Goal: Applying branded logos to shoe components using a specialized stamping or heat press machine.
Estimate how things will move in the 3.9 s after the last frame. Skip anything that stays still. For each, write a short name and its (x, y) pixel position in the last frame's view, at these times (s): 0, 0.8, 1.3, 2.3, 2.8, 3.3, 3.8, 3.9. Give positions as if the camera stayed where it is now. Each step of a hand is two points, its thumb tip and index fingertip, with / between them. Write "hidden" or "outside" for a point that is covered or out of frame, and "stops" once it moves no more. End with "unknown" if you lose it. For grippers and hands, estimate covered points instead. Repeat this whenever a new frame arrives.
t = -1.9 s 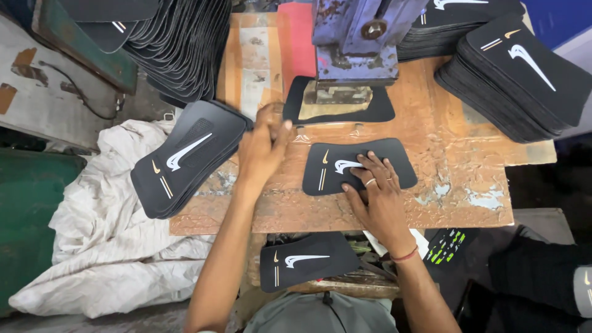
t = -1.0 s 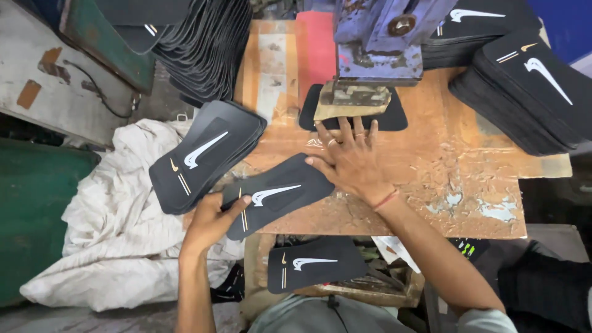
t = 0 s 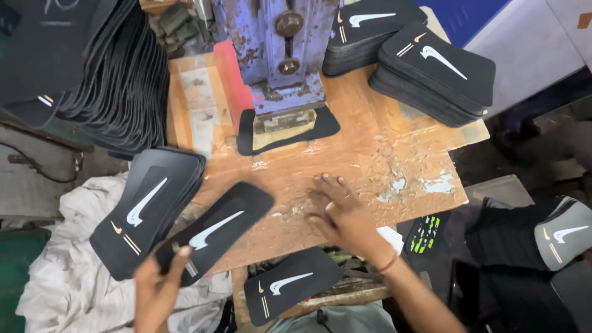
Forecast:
black shoe panel with white swoosh: (216, 230) (130, 208) (130, 208) (130, 208) (130, 208) (130, 208) (130, 208) hidden
black shoe panel with white swoosh: (288, 128) (288, 128) (288, 128) (232, 201) (230, 225) (231, 225) (180, 219) (123, 207)
black shoe panel with white swoosh: (438, 63) (438, 63) (438, 63) (438, 63) (438, 63) (438, 63) (438, 63) (439, 76)
black shoe panel with white swoosh: hidden (318, 185) (318, 187) (320, 182) (285, 126) (287, 133) stops
left hand: (186, 251)/(184, 243) (217, 218)/(207, 202) (233, 215)/(224, 201) (202, 235)/(200, 235) (199, 244)/(202, 239) (201, 244)/(203, 242) (146, 250)/(142, 252) (101, 242)/(96, 239)
right hand: (310, 220)/(310, 193) (299, 218)/(303, 190) (300, 215)/(302, 190) (294, 247)/(294, 204) (252, 188)/(251, 149) (293, 224)/(291, 192) (371, 163)/(370, 136) (403, 108)/(432, 73)

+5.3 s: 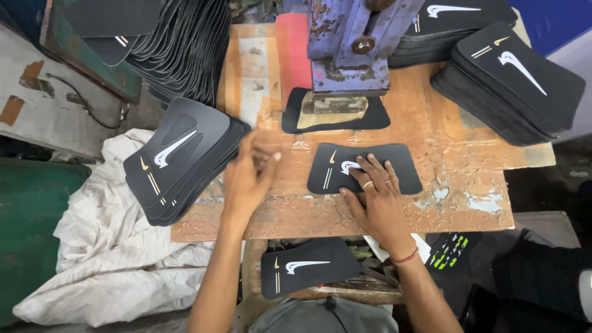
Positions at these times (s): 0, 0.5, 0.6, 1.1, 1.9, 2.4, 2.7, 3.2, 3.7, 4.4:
black shoe panel with white swoosh: (364, 169) (366, 169) (368, 171) (339, 104) (333, 113) (333, 113) (333, 113) (333, 113) (333, 113) (253, 206)
black shoe panel with white swoosh: (336, 112) (341, 119) (294, 157) (266, 191) (180, 149) (194, 155) (192, 153) (191, 159) stops
black shoe panel with white swoosh: (521, 75) (521, 75) (521, 75) (521, 75) (521, 75) (506, 77) (408, 141) (354, 174) (355, 169) (356, 138)
left hand: (276, 154)/(258, 129) (292, 129)/(284, 135) (252, 176)/(247, 167) (237, 201)/(237, 201) (163, 168)/(117, 134) (217, 181)/(172, 131) (214, 178)/(173, 132) (287, 185)/(278, 163) (290, 140)/(274, 115) (220, 249)/(217, 234)
right hand: (344, 191)/(351, 170) (330, 217)/(339, 180) (328, 230)/(337, 185) (291, 160)/(301, 119) (335, 211)/(337, 182) (471, 104)/(528, 64) (418, 163)/(423, 150) (346, 195)/(351, 182) (343, 193)/(343, 179) (314, 195)/(328, 150)

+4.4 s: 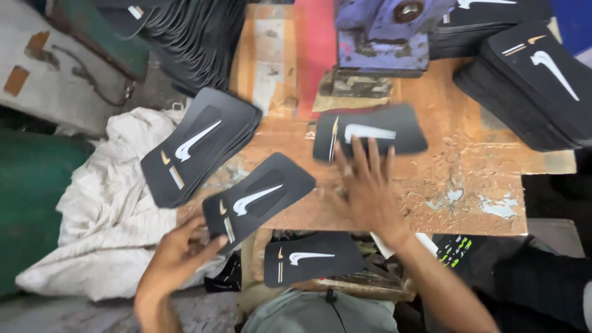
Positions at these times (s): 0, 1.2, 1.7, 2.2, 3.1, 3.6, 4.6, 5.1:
black shoe panel with white swoosh: (258, 199) (262, 187) (192, 139) (189, 144) (189, 144) (189, 144) (189, 144) hidden
black shoe panel with white swoosh: (369, 133) (351, 106) (351, 106) (351, 106) (357, 96) (260, 193) (269, 184) (191, 145)
black shoe panel with white swoosh: (551, 77) (551, 77) (527, 96) (373, 169) (376, 166) (366, 144) (346, 106) (346, 106)
left hand: (223, 241)/(219, 225) (230, 197)/(227, 198) (161, 167)/(120, 140) (284, 175)/(279, 156) (307, 99)/(301, 104) (227, 218)/(226, 207) (239, 197)/(242, 199) (167, 165)/(151, 143)
right hand: (321, 191)/(338, 145) (343, 202)/(352, 171) (508, 114)/(517, 85) (353, 187)/(363, 166) (356, 187)/(365, 163) (322, 203)/(331, 159) (338, 203)/(344, 173) (341, 204)/(345, 178)

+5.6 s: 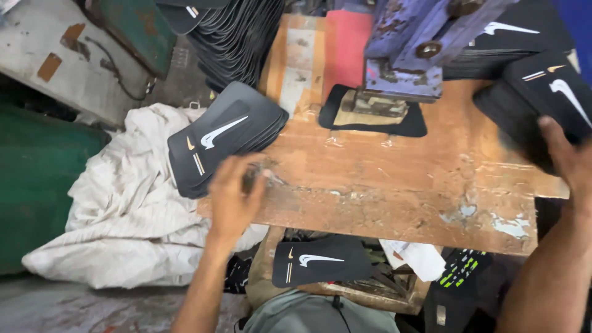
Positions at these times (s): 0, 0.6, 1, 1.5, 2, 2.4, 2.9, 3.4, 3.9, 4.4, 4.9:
black shoe panel with white swoosh: (372, 112) (372, 112) (372, 112) (339, 142) (293, 176) (235, 138) (229, 122) stops
black shoe panel with white swoosh: (562, 100) (398, 176) (398, 172) (406, 178) (382, 102) stops
black shoe panel with white swoosh: hidden outside outside outside outside outside outside outside (480, 150) (406, 169) (401, 168)
left hand: (262, 171)/(258, 155) (305, 169)/(304, 155) (327, 130)/(314, 102) (294, 154)/(288, 149) (265, 185)/(265, 185) (206, 161)/(205, 159) (280, 232)/(258, 190) outside/(533, 308) (308, 166)/(303, 168) (308, 163)/(304, 161) (333, 101)/(330, 108)
right hand: (541, 129)/(577, 110) (381, 191)/(397, 175) (384, 187)/(397, 172) (350, 231)/(367, 188) (324, 149)/(341, 113) (357, 202)/(367, 168) (367, 202)/(378, 172) (402, 193)/(410, 176) (466, 169)/(469, 153) (372, 190)/(388, 169) (367, 195)/(382, 168)

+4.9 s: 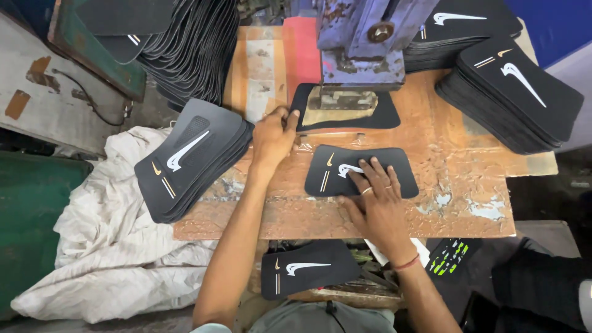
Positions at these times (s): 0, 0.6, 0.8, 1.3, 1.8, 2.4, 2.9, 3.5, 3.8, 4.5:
black shoe panel with white swoosh: (345, 108) (265, 198) (268, 195) (269, 196) (224, 166) (191, 154) stops
black shoe panel with white swoosh: (361, 172) (340, 110) (342, 109) (337, 116) (337, 116) (337, 116) (337, 116) (339, 112) (347, 115) (267, 196)
black shoe panel with white swoosh: (522, 86) (522, 86) (522, 86) (522, 86) (522, 86) (484, 81) (368, 179) (363, 173) (366, 171) (339, 109)
left hand: (297, 114)/(296, 121) (242, 207)/(242, 203) (246, 206)/(247, 204) (242, 207)/(243, 201) (195, 188)/(180, 177) (246, 192)/(241, 178) (281, 188)/(278, 174) (292, 128)/(280, 113) (303, 123)/(293, 127) (238, 206)/(240, 210)
right hand: (341, 201)/(351, 173) (300, 162)/(308, 123) (297, 163)/(307, 123) (333, 207)/(337, 173) (339, 209)/(343, 183) (475, 121)/(485, 101) (354, 199)/(367, 179) (348, 194)/(358, 172) (331, 218)/(342, 182) (294, 161)/(305, 124)

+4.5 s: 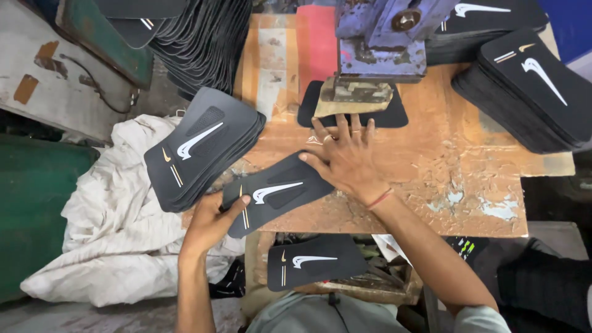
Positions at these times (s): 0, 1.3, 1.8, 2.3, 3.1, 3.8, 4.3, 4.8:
black shoe panel with white swoosh: (277, 192) (208, 148) (199, 153) (199, 153) (199, 153) (199, 153) (199, 153) hidden
black shoe panel with white swoosh: (352, 105) (352, 114) (352, 114) (352, 114) (271, 190) (280, 193) (230, 158) (209, 154)
black shoe panel with white swoosh: (543, 81) (519, 99) (376, 171) (377, 169) (376, 155) (353, 115) stops
left hand: (247, 202)/(249, 206) (226, 177)/(195, 118) (292, 179)/(287, 165) (294, 161)/(284, 144) (234, 217)/(231, 215) (247, 199)/(251, 198) (194, 177)/(188, 160) (244, 187)/(242, 180)
right hand: (304, 158)/(316, 120) (506, 114)/(516, 98) (356, 194)/(367, 176) (357, 194)/(365, 176) (331, 216)/(341, 170) (324, 191)/(330, 151) (341, 209)/(348, 182) (487, 123)/(540, 87)

